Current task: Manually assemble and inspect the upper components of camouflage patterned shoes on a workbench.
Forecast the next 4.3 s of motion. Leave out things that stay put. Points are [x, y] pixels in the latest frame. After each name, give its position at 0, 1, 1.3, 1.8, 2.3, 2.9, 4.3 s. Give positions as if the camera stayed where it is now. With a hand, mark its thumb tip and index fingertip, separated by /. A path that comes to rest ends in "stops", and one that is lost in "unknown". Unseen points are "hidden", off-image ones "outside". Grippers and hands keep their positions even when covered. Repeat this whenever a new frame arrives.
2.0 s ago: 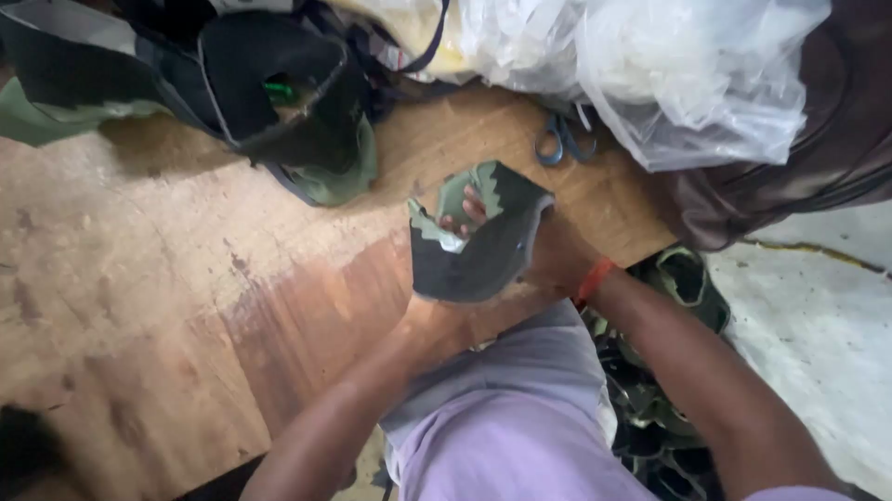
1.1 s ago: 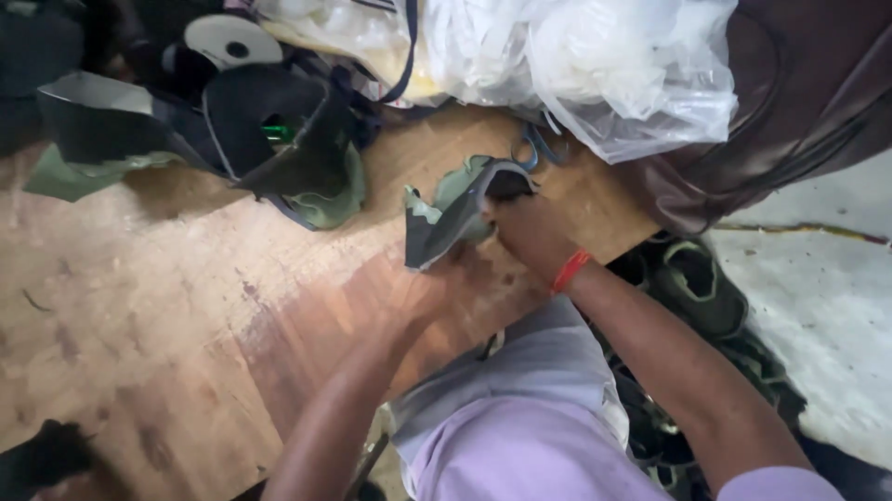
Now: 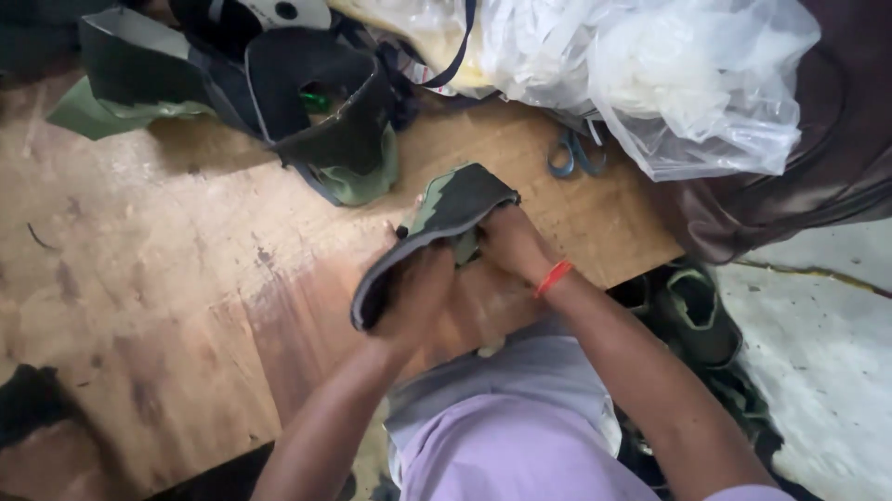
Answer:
black and green shoe upper: [435, 230] [433, 208] [432, 217] [424, 225] [434, 223] [406, 236] [471, 199]
left hand: [442, 247]/[445, 220] [456, 207]/[462, 179] [452, 221]/[461, 190] [433, 249]/[434, 213] [454, 268]/[452, 232] [480, 262]/[490, 225] [426, 228]/[416, 204]
right hand: [480, 234]/[462, 207] [492, 234]/[477, 222] [490, 243]/[475, 220] [443, 300]/[450, 231] [470, 253]/[455, 218] [464, 178]/[446, 161] [469, 219]/[445, 185]

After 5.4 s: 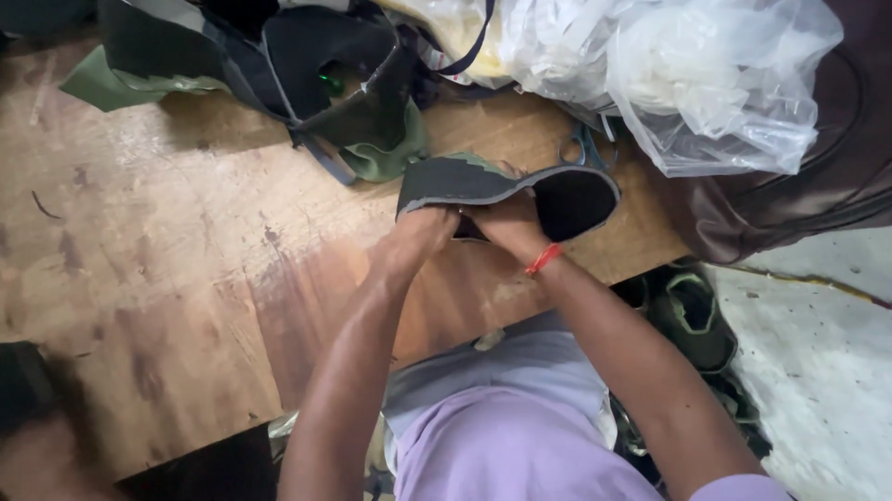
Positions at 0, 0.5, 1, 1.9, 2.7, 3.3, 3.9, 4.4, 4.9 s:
black and green shoe upper: [499, 192] [502, 198] [500, 199] [518, 197] [521, 202] [520, 207] [534, 207] [538, 202] [517, 199]
left hand: [456, 206]/[460, 193] [463, 224]/[452, 210] [459, 234]/[457, 219] [469, 239]/[479, 223] [470, 247]/[480, 225] [499, 279]/[486, 218] [521, 315]/[518, 245] [532, 319]/[520, 248] [534, 309]/[516, 286]
right hand: [460, 204]/[474, 167] [479, 196]/[475, 176] [481, 201]/[471, 176] [518, 197]/[509, 171] [523, 209]/[519, 195] [510, 227]/[508, 207] [523, 210]/[512, 193] [513, 233]/[509, 223] [477, 245]/[468, 227]

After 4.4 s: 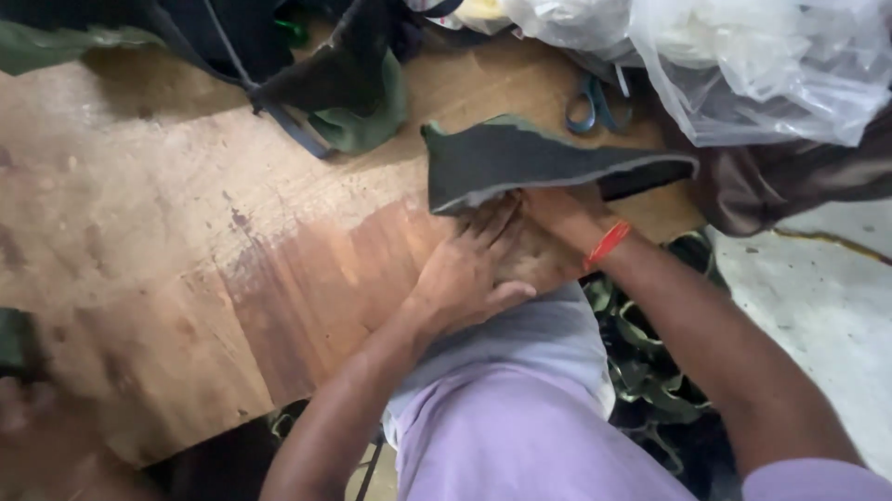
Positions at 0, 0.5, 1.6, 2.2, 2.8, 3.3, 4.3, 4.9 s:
black and green shoe upper: [537, 163] [512, 160] [554, 95] [601, 245] [819, 263] hidden hidden hidden
black and green shoe upper: [318, 63] [318, 63] [318, 63] [318, 63] [318, 63] [329, 11] [499, 264] [513, 275]
left hand: [532, 291]/[518, 215] [532, 278]/[512, 254] [443, 192]/[422, 153] [502, 337]/[523, 306] [721, 422]/[806, 397] [265, 0]/[326, 82] [403, 191]/[399, 152] [415, 177]/[442, 129]
right hand: [508, 198]/[504, 187] [470, 212]/[459, 192] [479, 229]/[467, 183] [688, 210]/[602, 199] [511, 272]/[513, 258] [466, 262]/[491, 271] [556, 216]/[522, 170] [534, 234]/[512, 168]

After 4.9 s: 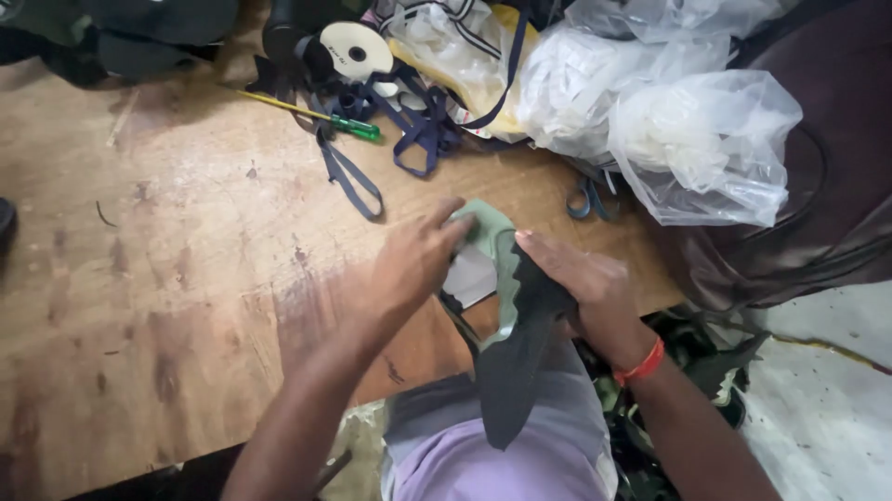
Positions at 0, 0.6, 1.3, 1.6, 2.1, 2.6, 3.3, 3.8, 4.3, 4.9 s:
black and green shoe upper: [513, 313] [470, 240] [488, 204] [490, 203] [488, 216] [472, 200] [492, 191] [504, 205] [504, 210] [521, 208]
left hand: [445, 243]/[470, 209] [485, 299]/[504, 277] [462, 255]/[467, 233] [465, 242]/[470, 228] [478, 274]/[481, 247] [500, 270]/[483, 231] [500, 254]/[484, 221] [501, 240]/[497, 221] [498, 246]/[501, 219] [511, 260]/[511, 259]
right hand: [536, 292]/[519, 236] [538, 242]/[511, 201] [495, 230]/[493, 220] [496, 246]/[503, 229] [499, 233]/[504, 227] [453, 232]/[448, 230] [488, 238]/[485, 234] [505, 228]/[506, 226] [505, 242]/[497, 213] [511, 254]/[506, 240]

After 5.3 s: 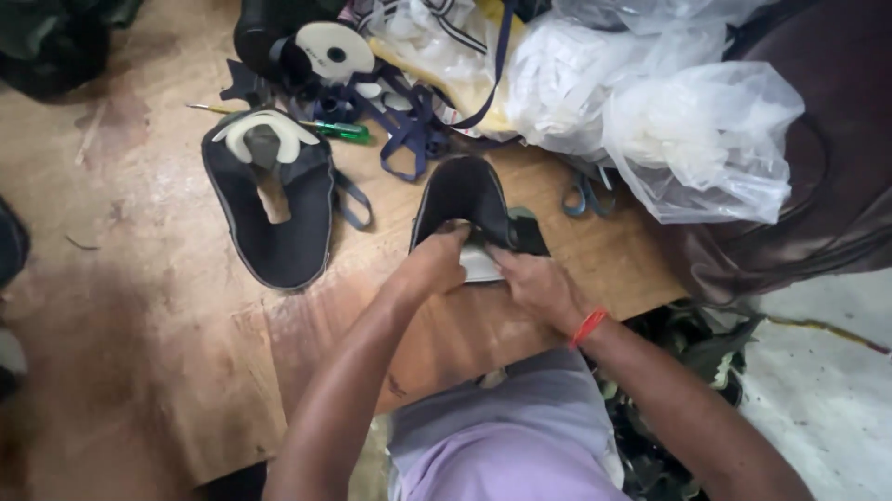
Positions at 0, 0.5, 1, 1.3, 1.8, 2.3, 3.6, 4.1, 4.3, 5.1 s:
black and green shoe upper: [471, 220] [483, 235] [493, 225] [488, 223] [486, 241] [486, 234] [476, 234] [487, 223] [437, 225] [435, 252]
left hand: [452, 260]/[472, 231] [474, 293]/[479, 249] [484, 228]/[485, 195] [481, 221]/[486, 225] [467, 279]/[478, 248] [473, 266]/[482, 240] [459, 308]/[469, 276] [522, 297]/[516, 291] [442, 264]/[443, 261] [439, 274]/[444, 251]
right hand: [502, 267]/[489, 243] [507, 276]/[486, 246] [513, 269]/[510, 255] [502, 263]/[501, 258] [503, 277]/[498, 266] [506, 274]/[495, 254] [496, 279]/[497, 260] [449, 286]/[451, 242] [466, 270]/[456, 242] [482, 261]/[473, 253]

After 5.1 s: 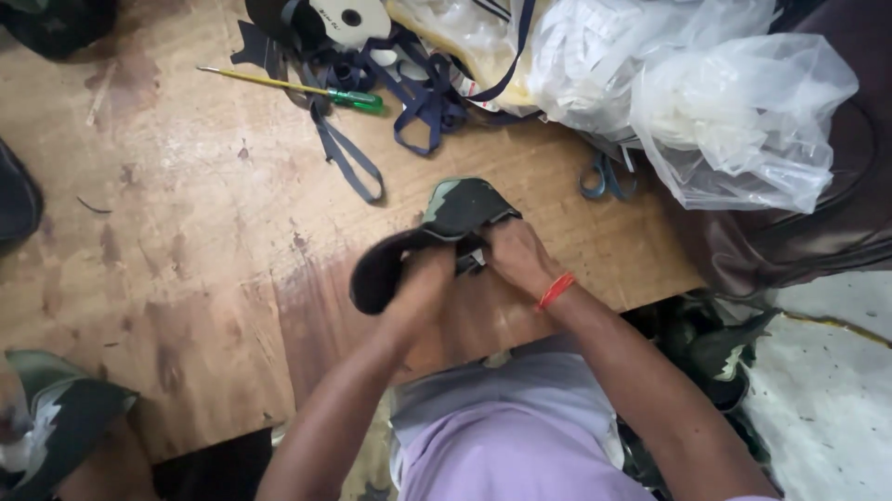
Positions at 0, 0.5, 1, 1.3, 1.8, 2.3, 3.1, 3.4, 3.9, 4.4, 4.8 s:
black and green shoe upper: [439, 234] [441, 234] [454, 234] [471, 220] [466, 212] [459, 235] [456, 230] [466, 226] [455, 228] [447, 237] [466, 217]
left hand: [443, 256]/[449, 233] [455, 263]/[462, 236] [483, 256]/[475, 240] [472, 241]/[470, 221] [474, 218]/[483, 188] [451, 254]/[458, 219] [448, 267]/[449, 249] [466, 288]/[471, 255] [489, 298]/[484, 280] [498, 296]/[502, 264] [478, 250]/[457, 207]
right hand: [487, 244]/[478, 236] [489, 233]/[484, 236] [495, 250]/[483, 232] [506, 227]/[500, 209] [497, 241]/[491, 226] [482, 287]/[491, 248] [492, 301]/[483, 282] [483, 256]/[470, 245] [456, 258]/[461, 251] [480, 242]/[480, 222] [485, 296]/[489, 287]

